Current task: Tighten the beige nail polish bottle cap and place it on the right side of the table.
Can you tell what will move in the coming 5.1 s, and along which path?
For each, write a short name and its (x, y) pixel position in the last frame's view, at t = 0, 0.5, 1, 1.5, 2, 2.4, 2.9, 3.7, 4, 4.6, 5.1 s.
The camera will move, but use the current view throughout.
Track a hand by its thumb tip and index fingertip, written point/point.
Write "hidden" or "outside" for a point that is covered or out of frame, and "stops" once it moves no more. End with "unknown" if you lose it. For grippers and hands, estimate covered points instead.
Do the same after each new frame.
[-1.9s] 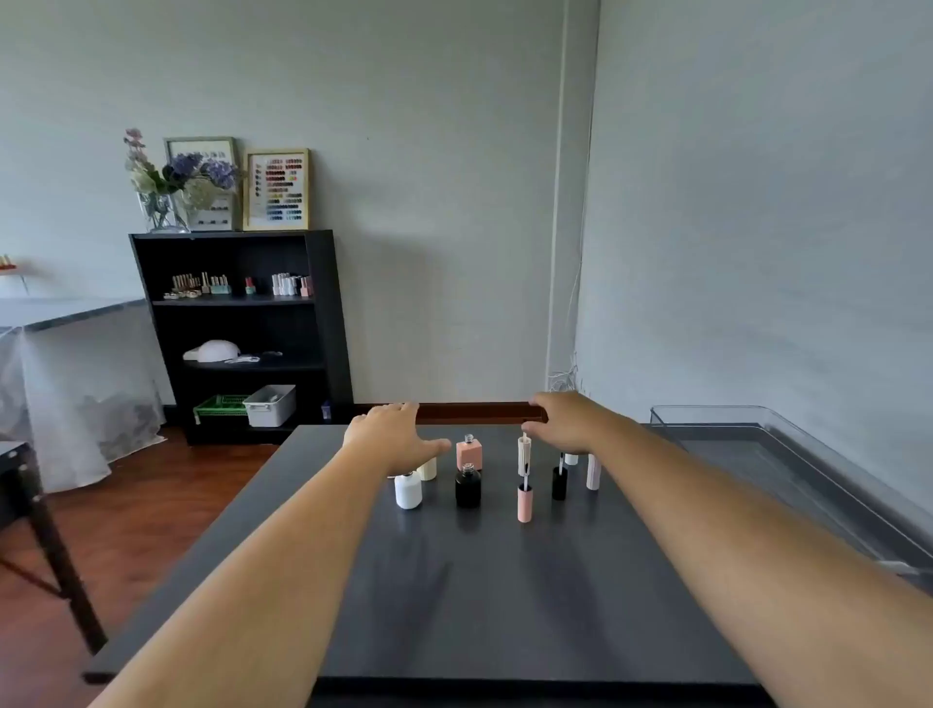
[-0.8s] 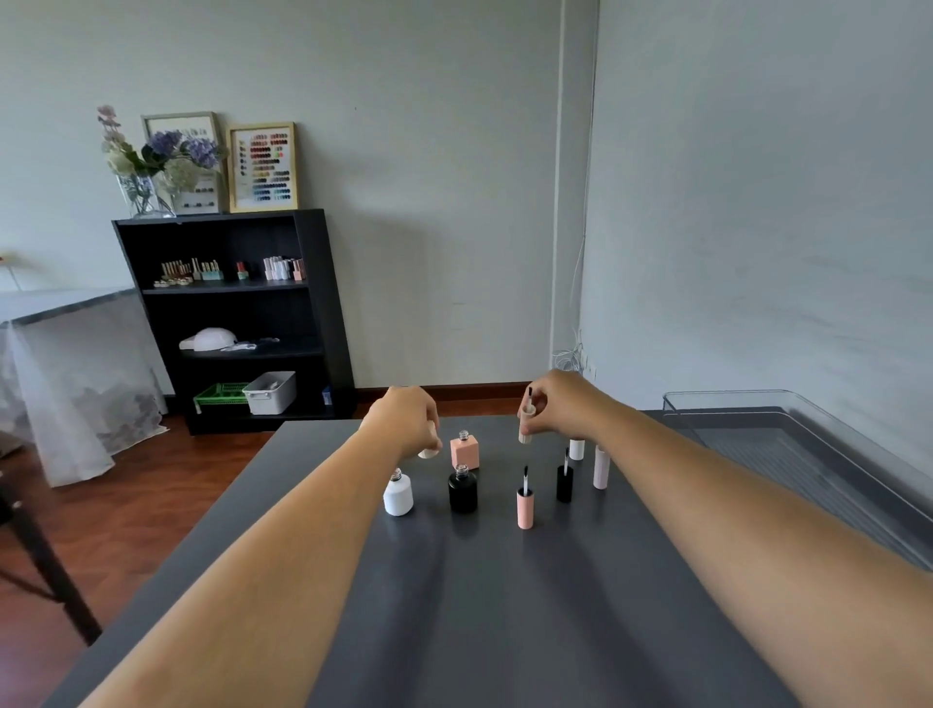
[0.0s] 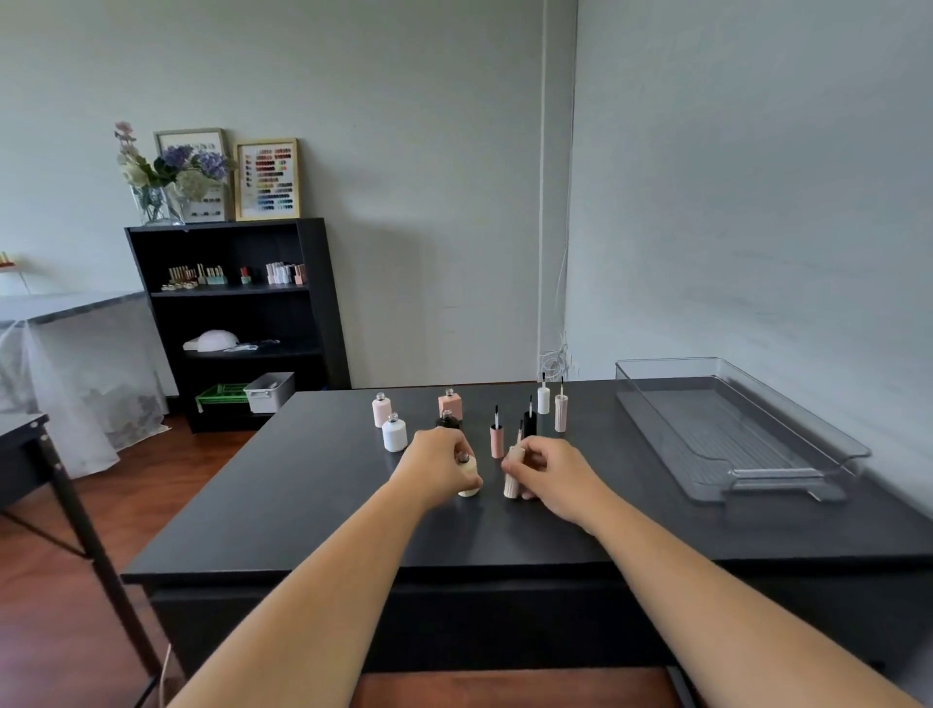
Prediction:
beige nail polish bottle: (468, 476) (474, 464) (462, 456) (466, 460) stops
beige brush cap: (513, 473) (535, 445) (542, 433) (538, 441) (539, 442) (517, 453) (509, 453) stops
left hand: (476, 478)/(470, 464) (495, 484)/(472, 464) (475, 465)/(471, 446) (479, 473)/(475, 454) stops
right hand: (503, 464)/(509, 474) (520, 441)/(518, 446) (543, 435)/(532, 432) (536, 435)/(527, 438) (536, 436)/(527, 438) (519, 447)/(514, 450) (521, 446)/(515, 451) (516, 452)/(510, 451) (514, 437)/(511, 453) (517, 442)/(515, 465) (512, 437)/(514, 467)

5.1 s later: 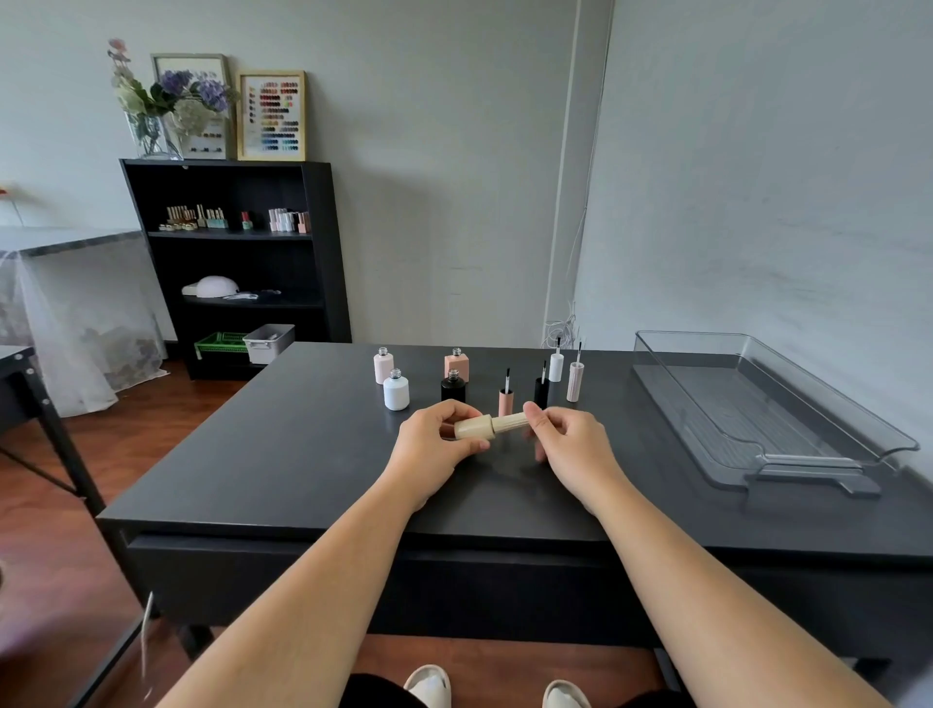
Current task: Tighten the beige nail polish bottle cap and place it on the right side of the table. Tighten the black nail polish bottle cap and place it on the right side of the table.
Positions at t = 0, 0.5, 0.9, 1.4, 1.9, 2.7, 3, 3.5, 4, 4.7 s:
beige nail polish bottle: (474, 428) (479, 432) (518, 421) (613, 357) (599, 368) stops
beige brush cap: (516, 420) (521, 425) (551, 390) (621, 331) (605, 346) stops
black nail polish bottle: (453, 388) (453, 388) (453, 388) (453, 388) (454, 386) (455, 388) (456, 392) (463, 413) (468, 425) (472, 427)
black brush cap: (541, 391) (541, 391) (541, 391) (541, 391) (541, 391) (542, 389) (545, 391) (534, 421) (541, 414) (543, 419)
left hand: (487, 446)/(486, 422) (491, 451)/(488, 426) (503, 430)/(490, 394) (471, 397)/(453, 361) (469, 393)/(452, 369) (473, 399)/(457, 378) (475, 404)/(456, 378) (483, 424)/(470, 401) (490, 438)/(475, 412) (487, 444)/(485, 414)
right hand: (525, 403)/(524, 435) (524, 416)/(521, 428) (548, 379)/(549, 388) (613, 314)/(620, 322) (597, 332)/(607, 334) (535, 386)/(545, 375) (539, 388)/(544, 383) (527, 415)/(527, 411) (533, 418)/(533, 407) (536, 423)/(536, 415)

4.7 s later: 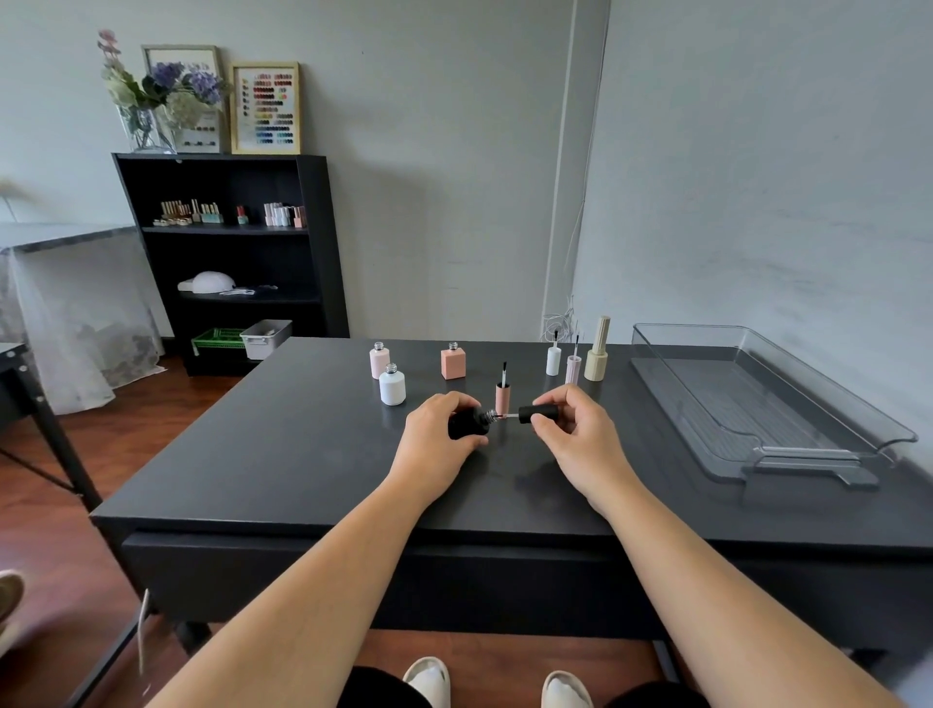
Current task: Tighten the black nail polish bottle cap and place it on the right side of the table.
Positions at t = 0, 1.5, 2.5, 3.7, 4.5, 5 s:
black brush cap: (539, 413) (523, 425) stops
right hand: (533, 417)/(533, 409) (521, 433)/(512, 420) (517, 422)/(515, 419) (516, 421)/(512, 419) (511, 426)/(511, 426) (513, 428)/(505, 421)

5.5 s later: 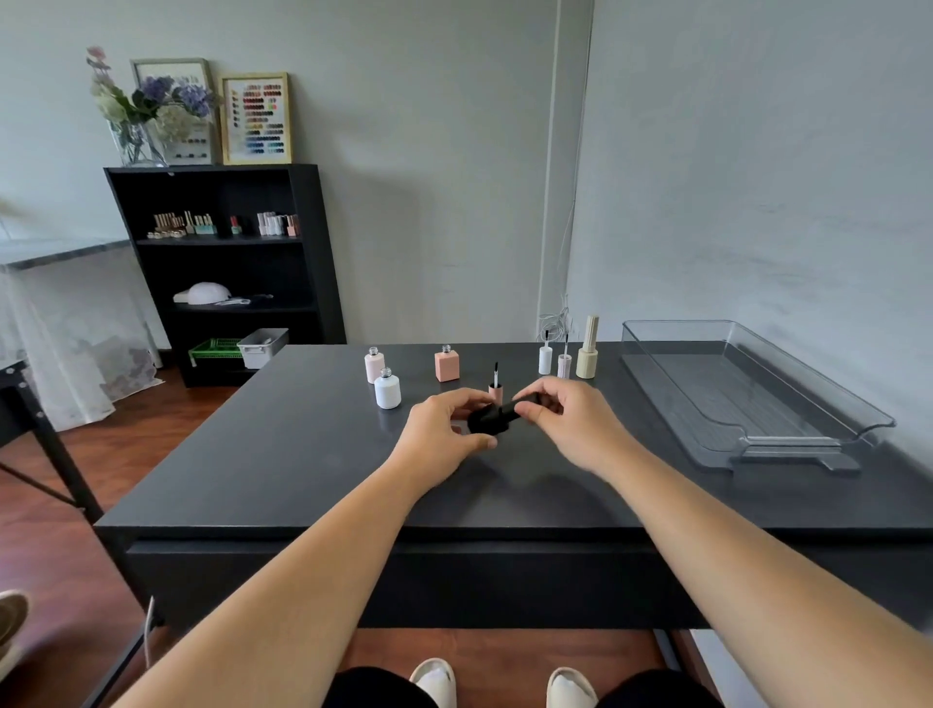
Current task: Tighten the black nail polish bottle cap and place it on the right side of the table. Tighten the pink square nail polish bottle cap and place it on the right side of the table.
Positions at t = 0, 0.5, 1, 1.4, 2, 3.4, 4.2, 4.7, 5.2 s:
black nail polish bottle: (488, 420) (603, 366) (594, 380) stops
black brush cap: (525, 404) (610, 333) (601, 351) stops
pink square nail polish bottle: (448, 365) (448, 365) (446, 362) (452, 368) (452, 406) (457, 414) (468, 421) stops
salmon pink brush cap: (496, 394) (496, 394) (496, 394) (496, 394) (496, 394) (525, 403) (504, 419) stops
left hand: (494, 443)/(496, 400) (462, 362)/(443, 331) (459, 367)/(434, 346) (452, 373)/(445, 360) (457, 409)/(451, 395) (466, 423)/(472, 404) (472, 430)/(488, 417) stops
right hand: (517, 406)/(514, 407) (596, 331)/(605, 334) (588, 347)/(598, 352) (589, 344)/(602, 338) (499, 399)/(508, 388) (522, 403)/(514, 400) (507, 395)/(509, 421) (510, 401)/(511, 403) (510, 405)/(509, 423)

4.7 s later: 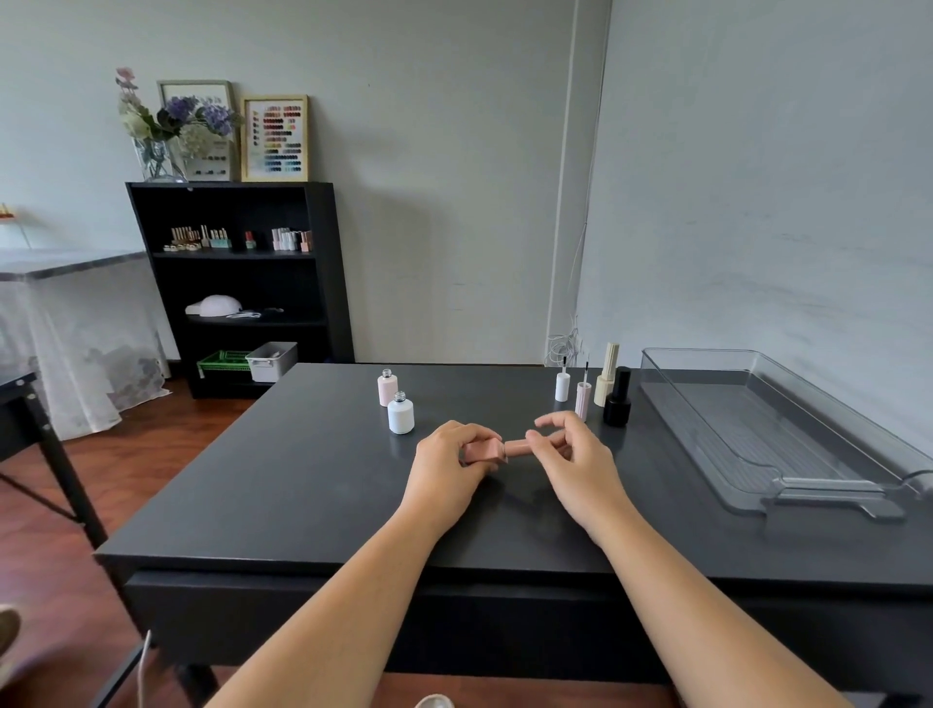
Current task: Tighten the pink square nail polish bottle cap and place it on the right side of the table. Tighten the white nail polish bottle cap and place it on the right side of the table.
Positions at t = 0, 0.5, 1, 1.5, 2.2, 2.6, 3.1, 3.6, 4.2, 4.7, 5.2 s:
pink square nail polish bottle: (484, 451) (484, 450) (486, 451) (483, 448) (488, 442) (561, 412) (621, 414) (628, 424) stops
salmon pink brush cap: (523, 447) (521, 449) (524, 452) (520, 446) (524, 435) (582, 383) (629, 381) (633, 392) stops
white nail polish bottle: (401, 416) (401, 416) (401, 416) (401, 416) (401, 416) (401, 416) (440, 403) (467, 408) stops
white brush cap: (561, 387) (561, 387) (561, 387) (561, 387) (561, 387) (561, 387) (561, 387) (561, 387) (561, 387) (554, 380) (526, 411)
left hand: (495, 463)/(508, 446) (494, 464)/(510, 446) (493, 462)/(510, 443) (494, 461)/(507, 442) (500, 455)/(498, 420) (420, 416)/(388, 389) (456, 409)/(442, 394) (483, 417)/(470, 399) stops
right hand: (530, 430)/(530, 432) (529, 435)/(528, 453) (529, 424)/(532, 465) (519, 435)/(521, 449) (526, 430)/(523, 435) (574, 371)/(583, 382) (615, 372)/(624, 381) (612, 354)/(631, 353) (556, 381)/(552, 360) (555, 381)/(556, 373) (523, 416)/(527, 405)

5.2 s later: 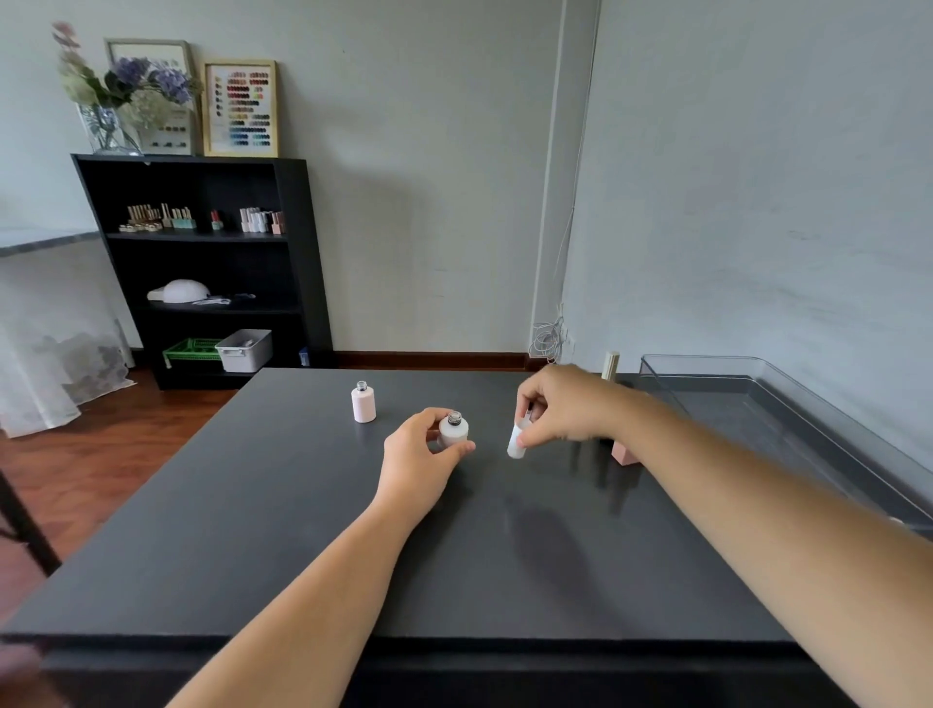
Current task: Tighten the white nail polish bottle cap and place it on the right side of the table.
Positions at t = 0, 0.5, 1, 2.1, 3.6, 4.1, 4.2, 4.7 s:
white nail polish bottle: (453, 432) (455, 477) (447, 480) (445, 484) (457, 494) stops
white brush cap: (519, 439) (514, 497) (517, 473) (513, 483) (502, 485) stops
left hand: (471, 442)/(460, 419) (477, 488)/(449, 460) (468, 488)/(445, 468) (460, 497)/(464, 463) (476, 511)/(480, 469) stops
right hand: (516, 446)/(521, 432) (510, 502)/(519, 491) (510, 476)/(506, 477) (509, 486)/(506, 484) (505, 477)/(506, 477) (503, 490)/(500, 479) (507, 475)/(508, 493) (505, 472)/(510, 500)

